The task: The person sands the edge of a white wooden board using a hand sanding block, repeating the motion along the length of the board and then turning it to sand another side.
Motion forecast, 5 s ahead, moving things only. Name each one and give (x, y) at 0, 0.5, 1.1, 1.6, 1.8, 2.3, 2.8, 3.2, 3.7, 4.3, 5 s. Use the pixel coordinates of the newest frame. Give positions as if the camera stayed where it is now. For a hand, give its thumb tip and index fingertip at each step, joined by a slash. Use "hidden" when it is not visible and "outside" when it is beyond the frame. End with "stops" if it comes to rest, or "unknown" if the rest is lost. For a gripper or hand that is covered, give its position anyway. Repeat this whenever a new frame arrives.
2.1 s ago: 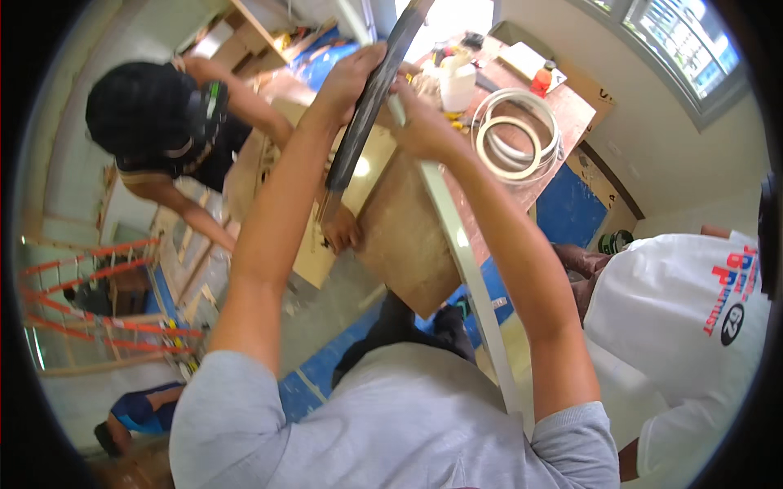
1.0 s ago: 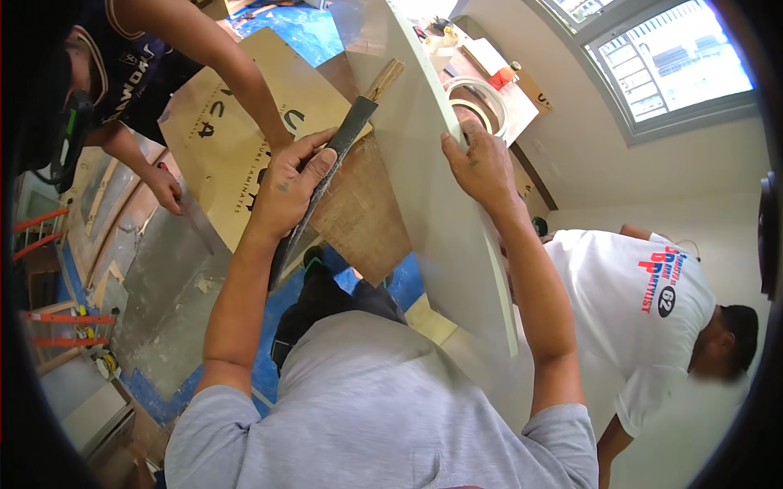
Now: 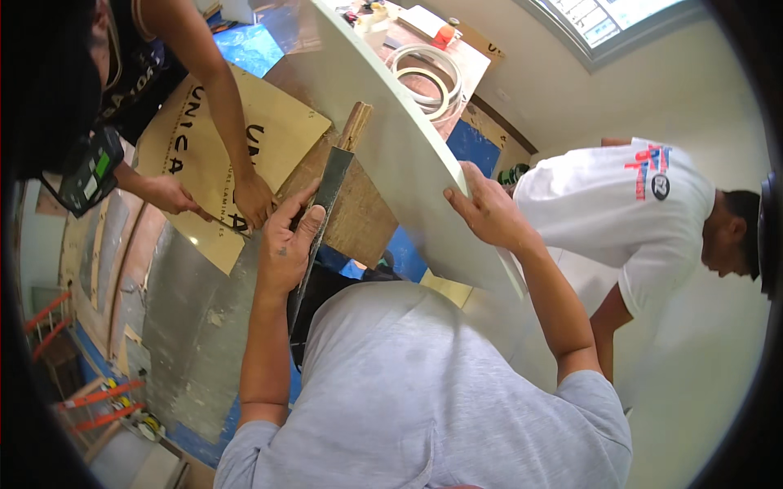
white wooden board: (398, 153) (394, 145) (374, 130) (370, 118) (372, 115) (380, 122) (368, 127) (371, 134) (378, 134) (372, 140) (381, 139)
long wooden sanding block with dark sandpaper: (318, 220) (329, 200) (330, 220) (312, 236) (312, 231) (287, 228) (276, 164) (310, 113) (266, 14) (258, 16) (284, 27)
left hand: (322, 207)/(318, 183) (335, 183)/(334, 152) (346, 206)/(339, 174) (327, 224)/(314, 200) (325, 214)/(313, 192) (295, 205)/(288, 184) (290, 140)/(282, 120) (327, 127)/(336, 85) (309, 29)/(307, 20) (315, 39)/(309, 34) (323, 56)/(324, 48)
right hand: (446, 190)/(450, 168) (440, 159)/(455, 158) (367, 84)/(378, 68) (342, 53)/(347, 27) (346, 54)/(347, 32) (387, 107)/(386, 75) (386, 164)/(380, 106) (368, 176)/(364, 123) (366, 185)/(358, 115) (354, 190)/(351, 126) (361, 183)/(364, 153)

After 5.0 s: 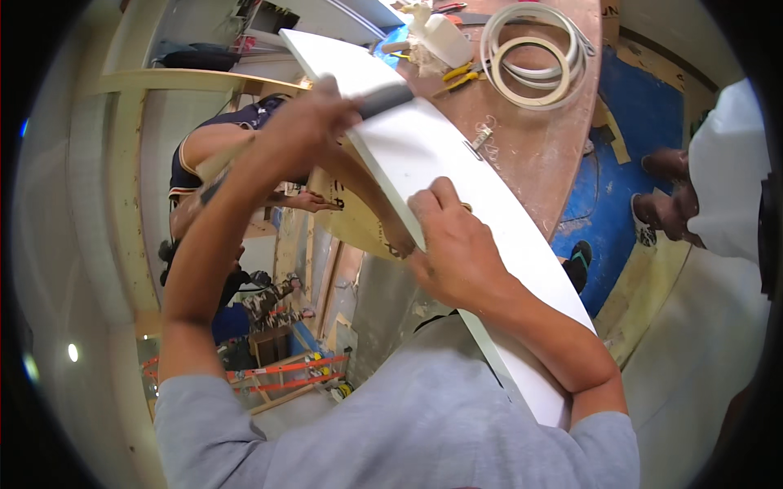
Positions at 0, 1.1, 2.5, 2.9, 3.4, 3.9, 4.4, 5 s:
white wooden board: (447, 189) (449, 194) (459, 198) (456, 197) (460, 186) (456, 190) (455, 205) (449, 195)
long wooden sanding block with dark sandpaper: (300, 128) (293, 135) (333, 191) (322, 208) (303, 152) (302, 145) (298, 130) (273, 103)
left hand: (354, 125)/(358, 110) (350, 129)/(350, 118) (388, 198)/(397, 171) (370, 201)/(382, 164) (353, 141)/(364, 119) (352, 137)/(360, 118) (357, 125)/(360, 112) (318, 93)/(319, 85)
right hand: (429, 250)/(426, 216) (426, 250)/(428, 220) (429, 247)/(440, 224) (434, 240)/(440, 213) (431, 240)/(432, 206) (436, 239)/(444, 217) (418, 249)/(438, 239) (422, 251)/(429, 225)

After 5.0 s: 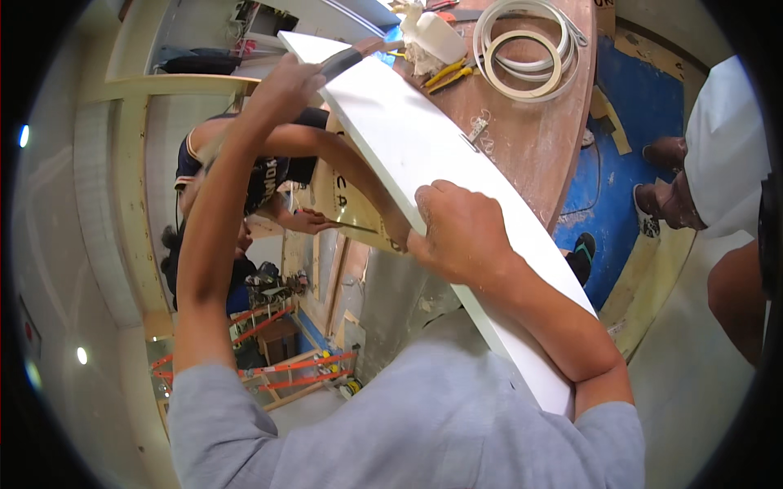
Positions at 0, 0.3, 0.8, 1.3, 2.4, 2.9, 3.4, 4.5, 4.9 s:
white wooden board: (447, 183) (442, 175) (435, 174) (436, 163) (420, 162) (436, 181) (441, 183) (452, 175) (438, 184)
long wooden sanding block with dark sandpaper: (279, 98) (314, 168) (309, 176) (291, 114) (295, 167) (320, 192) (325, 201) (308, 137) (279, 101)
left hand: (322, 87)/(323, 81) (366, 152)/(371, 131) (358, 154)/(360, 129) (337, 99)/(339, 88) (298, 139)/(299, 125) (369, 172)/(369, 148) (369, 176)/(377, 144) (351, 125)/(358, 107) (326, 83)/(325, 73)
right hand: (421, 237)/(428, 213) (429, 238)/(410, 179) (433, 237)/(410, 170) (430, 237)/(406, 171) (387, 172)/(376, 120) (449, 253)/(433, 184) (445, 253)/(427, 184) (443, 248)/(426, 188) (437, 258)/(417, 200)

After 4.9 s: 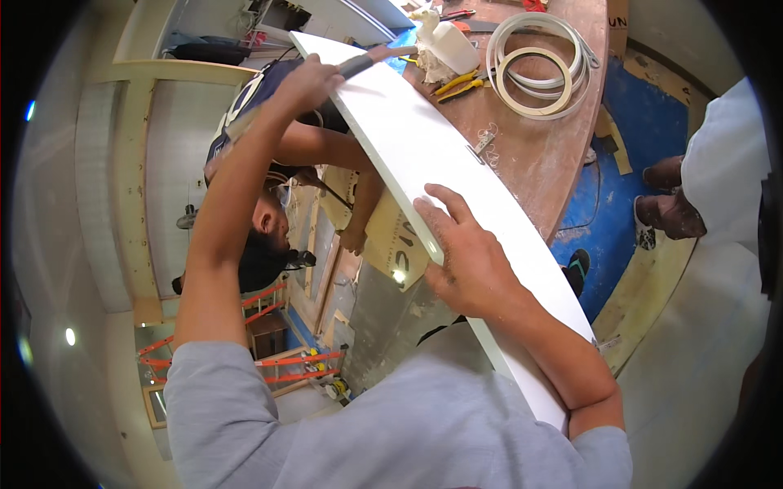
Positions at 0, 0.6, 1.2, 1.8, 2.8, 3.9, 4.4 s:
white wooden board: (447, 196) (447, 195) (446, 191) (446, 198) (455, 186) (468, 219) (462, 221)
long wooden sanding block with dark sandpaper: (291, 95) (312, 103) (313, 116) (285, 115) (330, 183) (330, 189) (322, 185)
left hand: (340, 81)/(340, 72) (355, 87)/(357, 72) (349, 106)/(353, 92) (337, 109)/(338, 100) (365, 178)/(380, 151) (384, 190)/(391, 166) (384, 181)/(384, 167)
right hand: (440, 268)/(425, 209) (445, 265)/(429, 207) (441, 269)/(428, 209) (433, 270)/(428, 222) (439, 263)/(436, 214) (436, 260)/(444, 244) (430, 260)/(441, 252)

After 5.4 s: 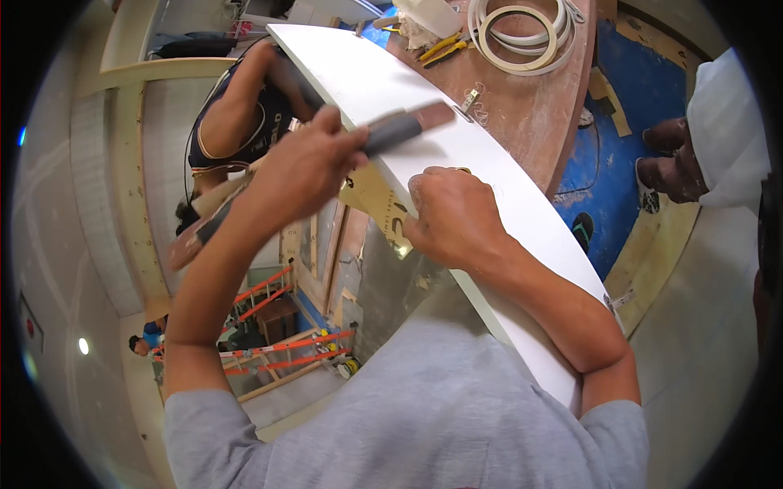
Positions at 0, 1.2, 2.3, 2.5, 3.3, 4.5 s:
white wooden board: (443, 169) (428, 151) (423, 103) (438, 93) (471, 117) (479, 129)
long wooden sanding block with dark sandpaper: (306, 165) (334, 125) (362, 248) (363, 270) (399, 136) (420, 221)
left hand: (353, 154)/(358, 131) (325, 95)/(342, 89) (363, 235)/(368, 218) (365, 265)/(367, 242) (384, 109)/(383, 75) (402, 210)/(421, 170)
right hand: (417, 221)/(430, 212) (418, 206)/(388, 144) (345, 72)/(337, 40) (345, 60)/(340, 31) (398, 33)/(399, 43) (472, 83)/(485, 61)

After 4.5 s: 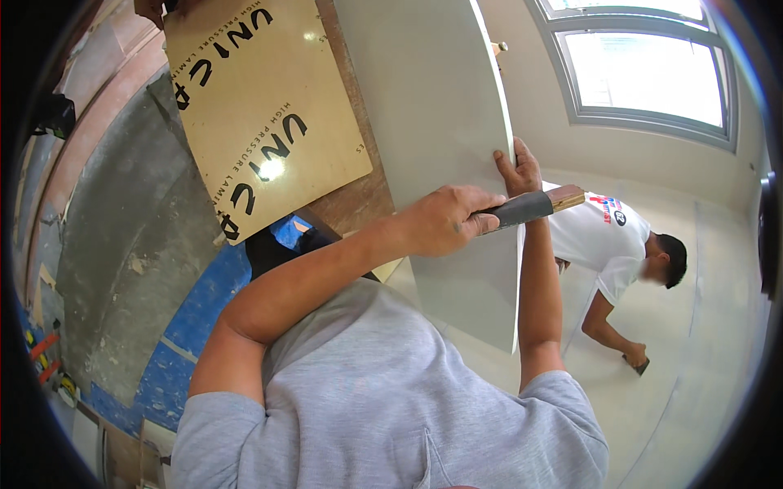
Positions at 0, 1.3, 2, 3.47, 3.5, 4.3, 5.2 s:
white wooden board: (443, 159) (438, 130) (430, 115) (465, 208) (466, 207) (492, 238) (487, 216)
long wooden sanding block with dark sandpaper: (459, 226) (432, 244) (393, 216) (482, 106) (484, 104) (481, 105) (478, 108)
left hand: (495, 223)/(503, 200) (484, 237)/(489, 212) (419, 207)/(425, 184) (531, 94)/(520, 102) (531, 94)/(520, 102) (528, 87)/(514, 96) (519, 89)/(511, 96)
right hand: (496, 150)/(498, 140) (503, 153)/(505, 147) (486, 150)/(488, 139) (487, 204)/(489, 207) (487, 199)/(489, 202) (501, 343)/(504, 340) (500, 338)/(501, 336)

